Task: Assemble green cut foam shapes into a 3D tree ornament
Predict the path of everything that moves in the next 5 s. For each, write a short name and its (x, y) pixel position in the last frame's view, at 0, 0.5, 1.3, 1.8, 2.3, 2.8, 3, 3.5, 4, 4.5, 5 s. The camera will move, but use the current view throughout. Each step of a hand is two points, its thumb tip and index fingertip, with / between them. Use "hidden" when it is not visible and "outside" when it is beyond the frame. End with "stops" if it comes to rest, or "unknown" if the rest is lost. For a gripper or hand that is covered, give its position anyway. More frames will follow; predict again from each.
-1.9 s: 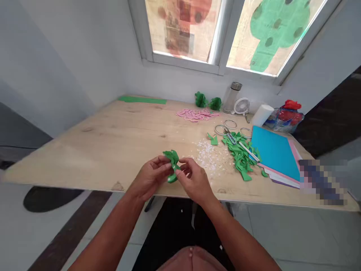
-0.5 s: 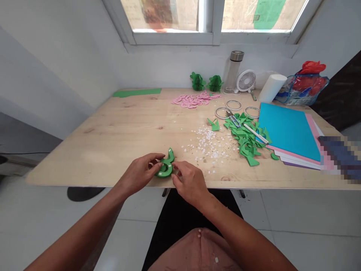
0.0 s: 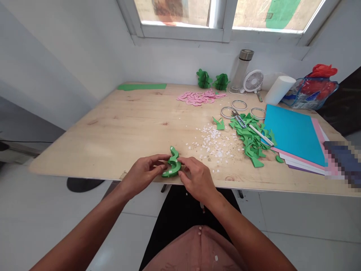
left hand: (170, 165)/(172, 158) (167, 167)/(170, 161) (164, 172)/(170, 159) (164, 171)/(169, 155) (161, 174)/(168, 156) (161, 177)/(168, 158) stops
right hand: (182, 172)/(176, 161) (180, 172)/(175, 169) (176, 171)/(170, 167) (174, 169)/(168, 166) (175, 172)/(170, 168) stops

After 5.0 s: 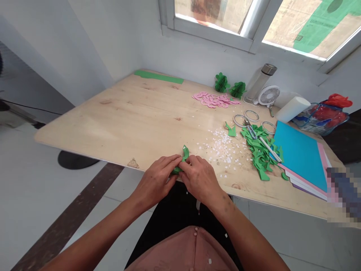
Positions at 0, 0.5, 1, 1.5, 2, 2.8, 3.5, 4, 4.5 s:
layered green foam tree ornament: (182, 160) (183, 159) (183, 160) (183, 162) (184, 161) (183, 162) (183, 162) (188, 157) (210, 138)
left hand: (174, 173)/(186, 160) (176, 173)/(186, 162) (177, 173)/(186, 162) (183, 172)/(185, 163) (182, 172)/(184, 164) (180, 173)/(184, 164) (179, 173)/(184, 164) (183, 154)/(184, 148) (213, 138)/(215, 133)
right hand: (183, 171)/(179, 166) (183, 174)/(179, 168) (185, 176)/(180, 164) (195, 169)/(191, 158) (193, 156)/(189, 148) (186, 153)/(185, 150) (185, 152)/(185, 146) (194, 144)/(197, 134) (217, 128)/(221, 120)

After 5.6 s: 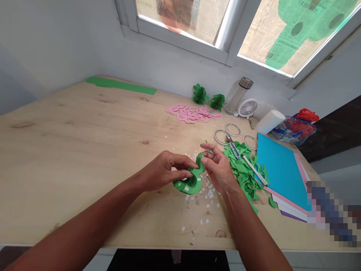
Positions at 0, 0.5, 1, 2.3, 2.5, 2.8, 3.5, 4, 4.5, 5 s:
layered green foam tree ornament: (192, 175) (192, 175) (192, 175) (190, 172) (190, 171) (191, 166) (187, 153) (185, 151) (185, 149) (187, 154)
left hand: (192, 175)/(197, 172) (192, 176)/(197, 173) (191, 176)/(196, 168) (194, 169)/(195, 169) (194, 169)/(194, 170) (194, 166)/(192, 169) (191, 157)/(190, 157) (189, 155)/(187, 157) (188, 155)/(187, 156) (190, 156)/(189, 155)
right hand: (201, 160)/(202, 147) (201, 161)/(203, 147) (201, 161)/(205, 147) (197, 163)/(202, 147) (195, 163)/(202, 147) (205, 157)/(204, 149) (196, 170)/(189, 156) (191, 172)/(186, 156) (188, 174)/(183, 157) (189, 175)/(189, 152)

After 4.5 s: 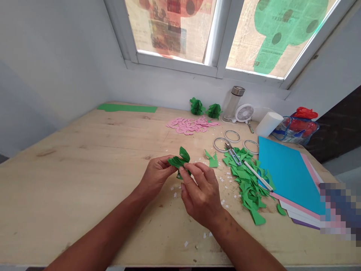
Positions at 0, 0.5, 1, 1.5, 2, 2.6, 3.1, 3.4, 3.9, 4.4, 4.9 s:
layered green foam tree ornament: (180, 161) (182, 165) (182, 163) (182, 165) (181, 163) (187, 170) (191, 174) stops
left hand: (184, 166)/(184, 167) (186, 167)/(186, 166) (185, 166)/(185, 164) (185, 167)/(185, 167) (184, 166)/(185, 161) (188, 173)/(189, 171) (189, 177)/(193, 174) (188, 178)/(193, 173) (188, 177)/(195, 171) (187, 175)/(193, 170) (185, 175)/(193, 168)
right hand: (185, 185)/(178, 169) (186, 186)/(183, 163) (185, 186)/(179, 167) (185, 189)/(183, 165) (184, 188)/(179, 166) (200, 175)/(189, 168) (200, 171)/(194, 167) (199, 172)/(194, 167) (199, 172)/(196, 165) (200, 170)/(197, 163) (200, 172)/(199, 167)

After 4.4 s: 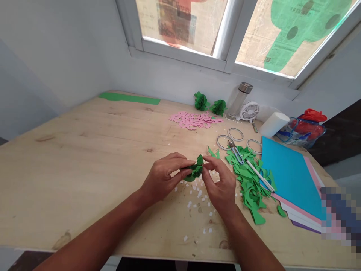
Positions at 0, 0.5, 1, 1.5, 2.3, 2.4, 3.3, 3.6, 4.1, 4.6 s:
right hand: (205, 167)/(202, 159) (205, 169)/(204, 164) (205, 168)/(203, 167) (207, 167)/(203, 166) (208, 167)/(202, 167) (206, 167)/(201, 165) (205, 168)/(200, 167) (207, 168)/(200, 167) (205, 168)/(201, 164) (207, 168)/(201, 167)

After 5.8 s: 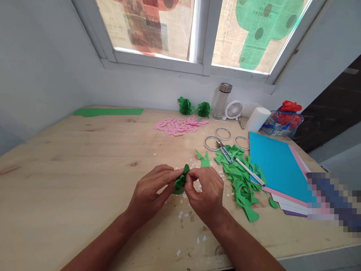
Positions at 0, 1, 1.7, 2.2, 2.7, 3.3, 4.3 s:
left hand: (176, 182)/(187, 174) (175, 182)/(185, 173) (175, 182)/(186, 174) (176, 182)/(187, 175) (176, 183)/(185, 170) (176, 183)/(183, 169) (178, 180)/(180, 164)
right hand: (192, 176)/(187, 180) (190, 174)/(187, 173) (189, 175)/(187, 174) (192, 174)/(189, 174) (194, 173)/(189, 174) (196, 170)/(194, 166) (185, 175)/(184, 173)

